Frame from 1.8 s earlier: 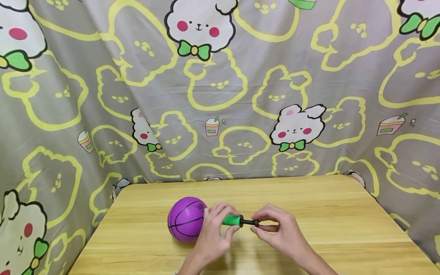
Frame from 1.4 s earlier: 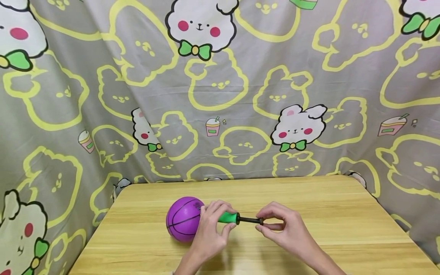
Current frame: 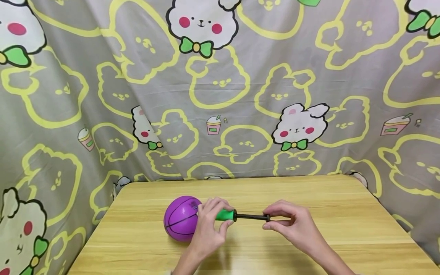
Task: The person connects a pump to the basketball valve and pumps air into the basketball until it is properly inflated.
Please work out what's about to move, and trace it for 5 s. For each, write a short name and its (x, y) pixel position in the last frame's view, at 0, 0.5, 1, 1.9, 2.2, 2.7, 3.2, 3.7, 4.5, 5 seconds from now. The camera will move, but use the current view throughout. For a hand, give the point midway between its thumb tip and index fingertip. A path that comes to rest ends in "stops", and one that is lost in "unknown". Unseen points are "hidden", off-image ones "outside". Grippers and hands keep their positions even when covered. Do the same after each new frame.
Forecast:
green and black hand pump: (230, 215) (235, 219) (240, 224) (228, 214) (226, 212) (231, 216) (236, 221) (240, 225) (233, 218) (227, 214)
left hand: (234, 218) (240, 223) (245, 229) (232, 217) (231, 215) (235, 219) (240, 225) (244, 230) (237, 222) (232, 218)
right hand: (265, 222) (257, 225) (252, 229) (267, 224) (273, 221) (270, 223) (257, 228) (251, 231) (262, 228) (275, 223)

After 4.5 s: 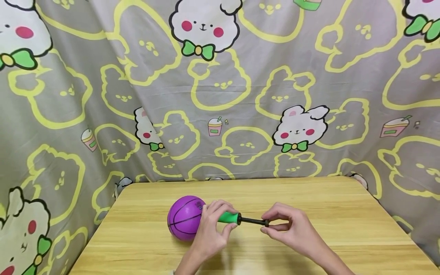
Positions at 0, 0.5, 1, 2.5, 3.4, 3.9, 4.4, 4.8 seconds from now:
right hand: (263, 228) (276, 223) (268, 226) (260, 227) (276, 220) (267, 221) (257, 226) (251, 230)

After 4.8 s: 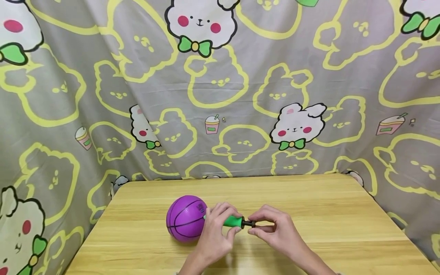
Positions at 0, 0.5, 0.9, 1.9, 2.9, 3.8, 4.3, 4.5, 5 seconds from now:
green and black hand pump: (237, 222) (233, 218) (226, 213) (227, 214) (238, 222) (230, 215) (225, 211) stops
left hand: (241, 227) (238, 222) (230, 216) (232, 217) (242, 227) (234, 218) (230, 214) stops
right hand: (249, 228) (256, 226) (265, 222) (269, 220) (250, 228) (260, 224) (272, 222) (273, 219) (267, 220)

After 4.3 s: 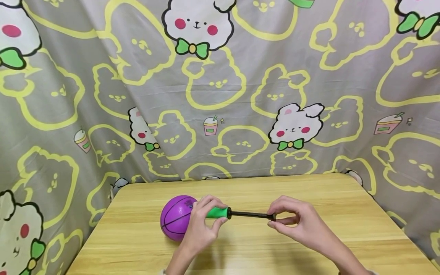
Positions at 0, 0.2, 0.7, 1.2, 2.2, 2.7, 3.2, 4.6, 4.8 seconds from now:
green and black hand pump: (223, 212) (223, 213) (223, 213) (228, 216) (237, 222) (227, 215) (223, 213) (231, 219) (232, 220)
left hand: (228, 215) (229, 215) (228, 216) (232, 220) (241, 227) (232, 219) (229, 215) (236, 223) (237, 225)
right hand: (270, 222) (271, 220) (265, 220) (255, 222) (248, 228) (258, 222) (267, 219) (254, 225) (251, 226)

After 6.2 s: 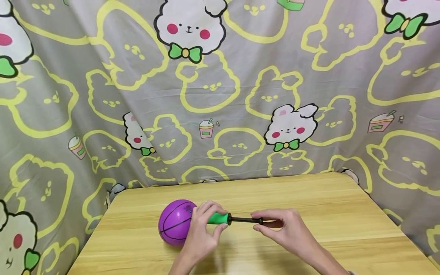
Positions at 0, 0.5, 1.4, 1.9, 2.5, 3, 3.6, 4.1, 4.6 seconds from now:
green and black hand pump: (224, 218) (221, 216) (224, 220) (229, 224) (233, 227) (233, 226) (223, 219) stops
left hand: (229, 222) (225, 219) (229, 224) (234, 228) (237, 232) (237, 231) (227, 222) stops
right hand: (254, 224) (264, 221) (252, 226) (247, 229) (241, 231) (243, 231) (254, 223) (264, 222) (263, 222)

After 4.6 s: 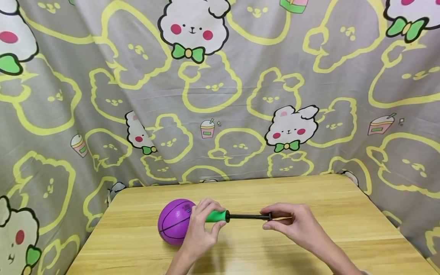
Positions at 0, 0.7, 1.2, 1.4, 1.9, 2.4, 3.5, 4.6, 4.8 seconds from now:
green and black hand pump: (222, 216) (230, 222) (235, 226) (235, 226) (230, 221) (223, 215) (229, 221) (235, 226) (235, 225)
left hand: (227, 220) (234, 226) (240, 232) (241, 231) (235, 224) (227, 218) (233, 225) (239, 231) (239, 230)
right hand: (264, 221) (252, 228) (243, 231) (244, 231) (249, 226) (262, 220) (257, 226) (242, 230) (244, 230)

